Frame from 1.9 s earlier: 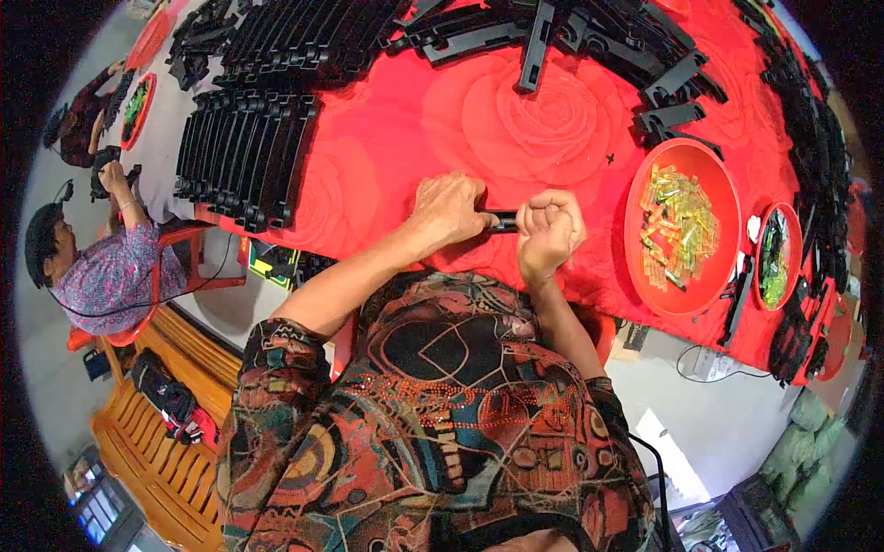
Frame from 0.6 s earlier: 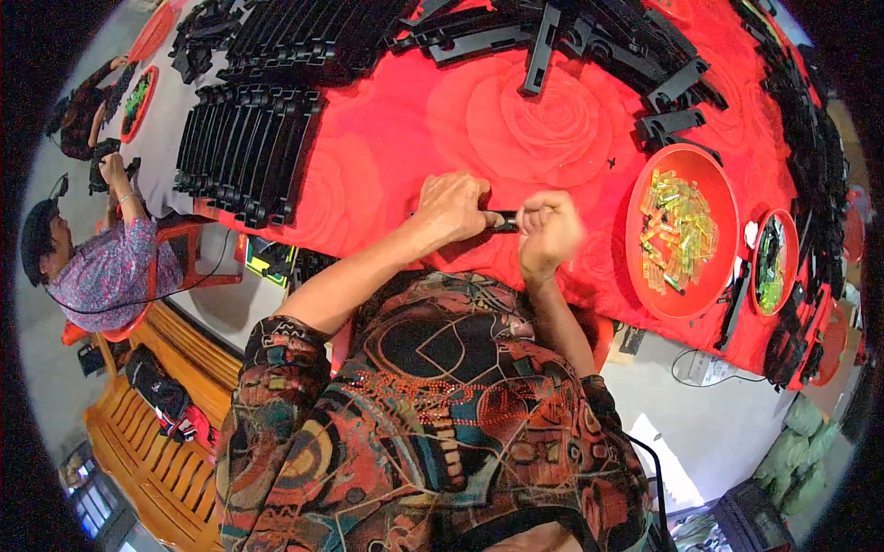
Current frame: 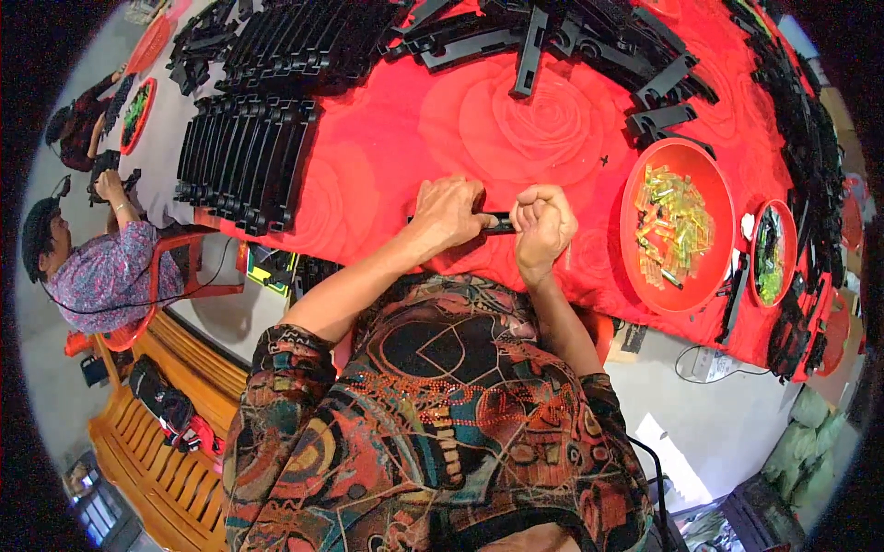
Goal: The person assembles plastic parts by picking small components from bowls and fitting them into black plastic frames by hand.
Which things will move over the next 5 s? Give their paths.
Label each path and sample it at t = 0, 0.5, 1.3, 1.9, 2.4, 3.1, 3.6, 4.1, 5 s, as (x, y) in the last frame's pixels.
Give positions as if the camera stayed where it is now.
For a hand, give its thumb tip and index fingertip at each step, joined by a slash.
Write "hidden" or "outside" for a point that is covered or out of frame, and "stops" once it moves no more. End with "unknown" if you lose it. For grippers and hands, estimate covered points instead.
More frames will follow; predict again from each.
black plastic frame: (493, 224) (489, 228) (247, 31) (238, 27) hidden hidden hidden hidden hidden
black plastic frame: (530, 52) (530, 52) (530, 52) (530, 52) (530, 52) (530, 52) (530, 52) (526, 47) (484, 184)
small metal rod tool: hidden (542, 221) (530, 236) (515, 233) hidden hidden (707, 249) (650, 275) (570, 224)
small yellow-green vial: hidden hidden hidden hidden hidden hidden hidden (623, 263) (534, 216)
left hand: (491, 221)/(467, 207) (471, 243)/(479, 216) (251, 43)/(230, 39) (238, 31)/(212, 31) (485, 183)/(491, 168) (487, 183)/(493, 166) (493, 180)/(494, 164) (533, 85)/(505, 63) (455, 142)/(433, 145)
right hand: (544, 197)/(528, 197) (580, 201)/(572, 202) (565, 197)/(561, 193) (536, 201)/(529, 186) (659, 249)/(662, 237) (698, 221)/(702, 226) (699, 236)/(707, 234) (636, 251)/(643, 256) (549, 208)/(553, 210)

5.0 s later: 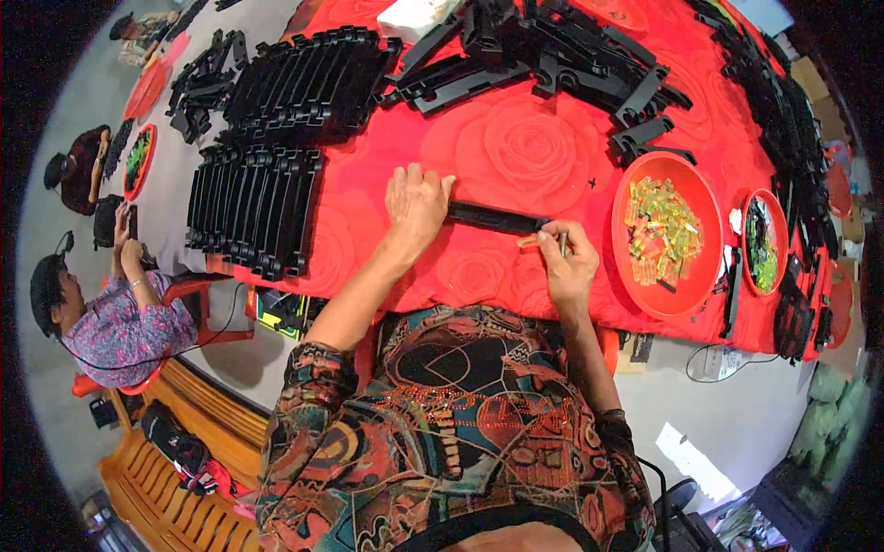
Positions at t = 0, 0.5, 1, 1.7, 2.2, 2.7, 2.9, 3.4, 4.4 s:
black plastic frame: (481, 217) (493, 222) stops
small metal rod tool: (564, 244) (551, 237) (529, 234) (526, 237) (535, 230) (532, 233) (520, 241) (509, 241) (524, 219)
small yellow-green vial: (529, 241) (518, 223) (499, 226) (500, 226) (496, 226) hidden hidden hidden (500, 224)
left hand: (449, 179)/(429, 185) (473, 239)/(466, 217) (481, 247)/(470, 224) (479, 241)/(486, 227) (475, 245)/(475, 231) (479, 244)/(482, 232) (479, 243)/(492, 228) (480, 244)/(492, 227) (481, 245)/(486, 232)
right hand: (543, 232)/(546, 233) (533, 221)/(537, 223) (514, 223)/(522, 221) (510, 229)/(520, 222) (515, 221)/(522, 223) (515, 220)/(520, 221) (513, 228)/(515, 224) (502, 239)/(508, 227) (548, 193)/(518, 187)

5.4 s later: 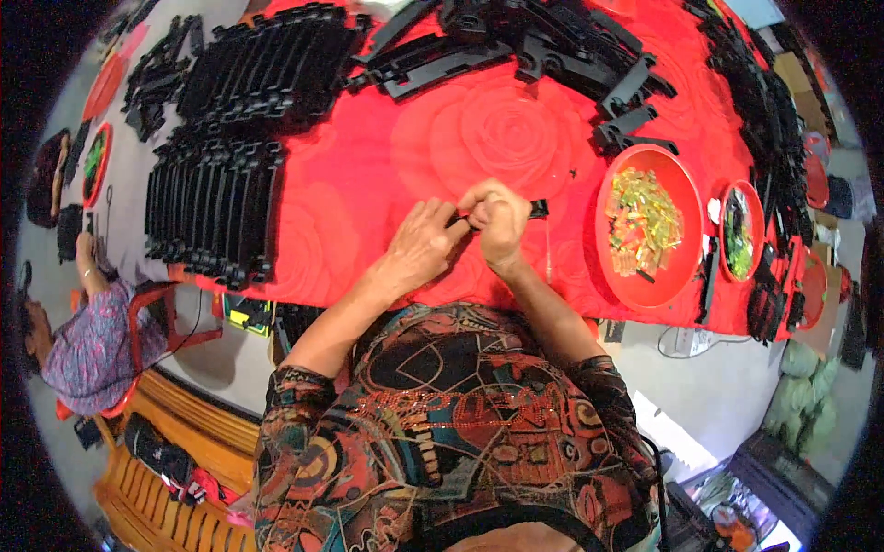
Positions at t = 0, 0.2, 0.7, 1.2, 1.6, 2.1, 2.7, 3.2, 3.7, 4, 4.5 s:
small metal rod tool: hidden hidden (596, 250) (580, 261) (568, 270) (553, 281) (532, 271) (538, 225) (516, 207) (513, 206) (506, 212)
small black plastic clip: (646, 276) (646, 276) (646, 276) (642, 268) (605, 271) (528, 276) (489, 271) (504, 223) hidden hidden hidden
left hand: (453, 240)/(462, 226) (447, 241)/(461, 224) (442, 237)/(455, 223) (446, 234)/(456, 219) (448, 233)/(458, 219) (496, 280)/(495, 256) (477, 273)/(475, 276) (447, 247)/(443, 226) (436, 238)/(435, 209) stops
right hand: (495, 195)/(467, 204) (482, 196)/(459, 207) (571, 215)/(569, 212) (646, 266)/(647, 265) (645, 260)/(647, 258) (543, 278)/(546, 271) (503, 271)/(506, 271) (510, 218)/(514, 229) (491, 207)/(504, 215) (488, 203)/(502, 211) (487, 204)/(501, 209)

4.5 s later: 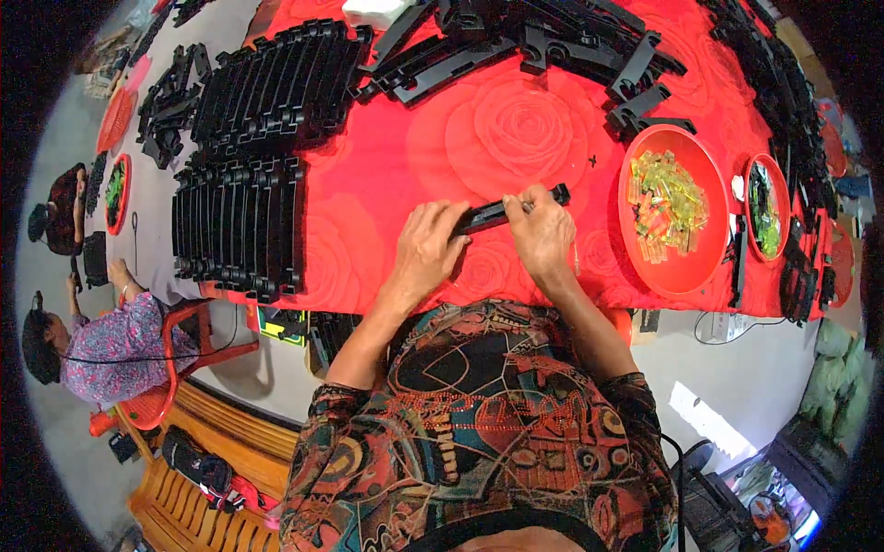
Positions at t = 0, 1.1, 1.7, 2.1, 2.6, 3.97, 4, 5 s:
small metal rod tool: (528, 206) hidden (569, 235) (567, 235) (573, 232) hidden hidden hidden
left hand: (464, 237)/(461, 208) (466, 237)/(476, 220) (469, 236)/(488, 214) (471, 237)/(486, 219) (451, 228)/(464, 217) (471, 225)/(486, 208) stops
right hand: (507, 199)/(522, 203) (502, 203)/(519, 202) (505, 207)/(515, 210) (504, 208)/(514, 207) (595, 176)/(573, 186) (555, 182)/(535, 185) (553, 184)/(533, 187) (532, 158)/(515, 165)

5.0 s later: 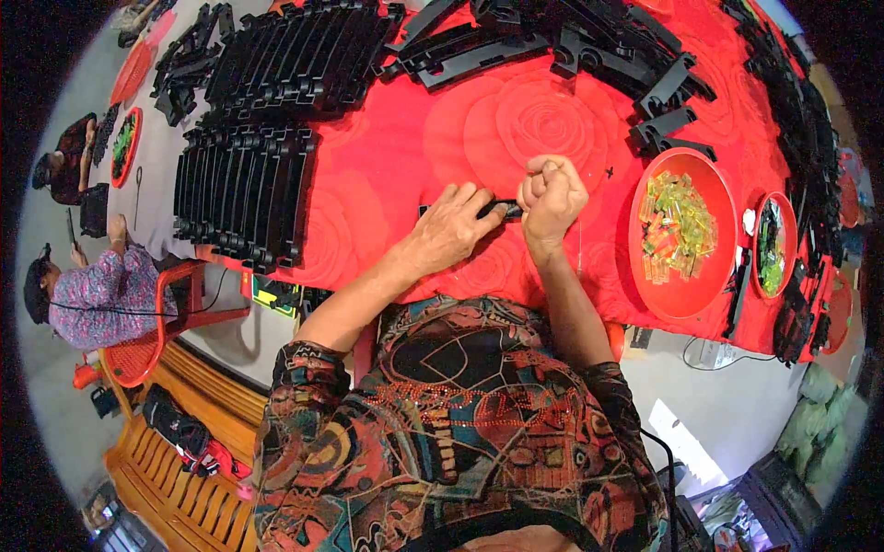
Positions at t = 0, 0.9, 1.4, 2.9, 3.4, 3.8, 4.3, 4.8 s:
black plastic frame: (496, 210) (499, 209) (499, 210) (498, 206) (431, 173) (183, 184) (187, 170) hidden
small metal rod tool: hidden hidden hidden (611, 201) (619, 187) (615, 183) (605, 181) hidden
left hand: (486, 225)/(500, 210) (486, 219)/(498, 206) (484, 222)/(499, 209) (488, 219)/(503, 203) (420, 196)/(429, 165) (186, 189)/(171, 183) (183, 187)/(172, 180) (204, 158)/(182, 152)
right hand: (551, 161)/(533, 165) (569, 169)/(553, 174) (580, 161)/(561, 161) (603, 169)/(594, 166) (599, 163)/(596, 162) (597, 161)/(592, 160) (588, 162)/(584, 166) (570, 164)/(569, 164)

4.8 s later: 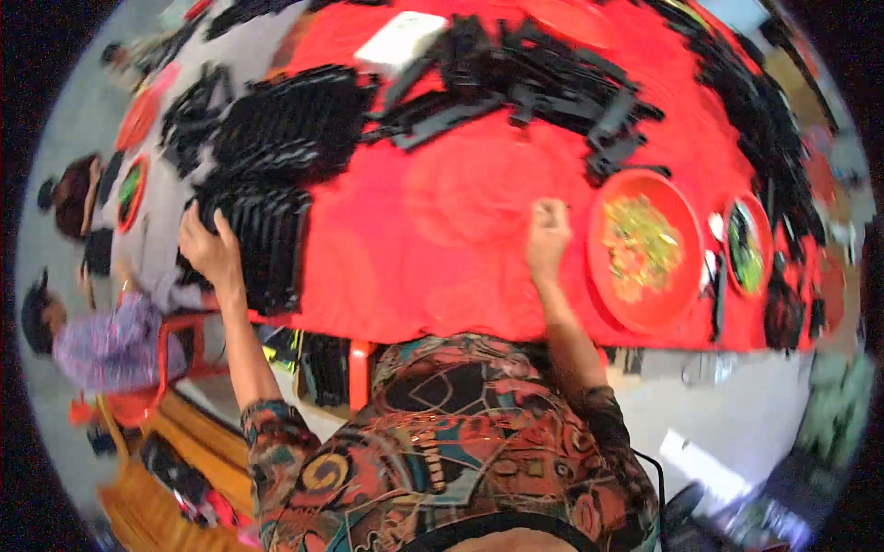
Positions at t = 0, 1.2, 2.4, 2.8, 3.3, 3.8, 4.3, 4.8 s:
black plastic frame: (445, 120) (445, 120) (449, 118) (451, 153) (478, 238) (481, 264) (485, 269) (480, 262)
small metal rod tool: hidden hidden hidden hidden (558, 254) (539, 256) (562, 264) (526, 267)
small yellow-green vial: hidden hidden hidden hidden (523, 256) (504, 253) (521, 264) (492, 260)
left hand: (215, 209)/(195, 201) (465, 267)/(472, 242) (435, 142)/(433, 124) (436, 181)/(435, 162) (443, 258)/(442, 234) (450, 278)/(453, 258) (460, 287)/(464, 267) (453, 279)/(453, 267)
right hand: (539, 207)/(539, 207) (659, 273)/(661, 273) (626, 259)/(634, 253) (663, 259)/(660, 254) (539, 255)/(540, 252) (520, 253)/(524, 251) (540, 263)/(543, 265) (510, 261)/(515, 258)

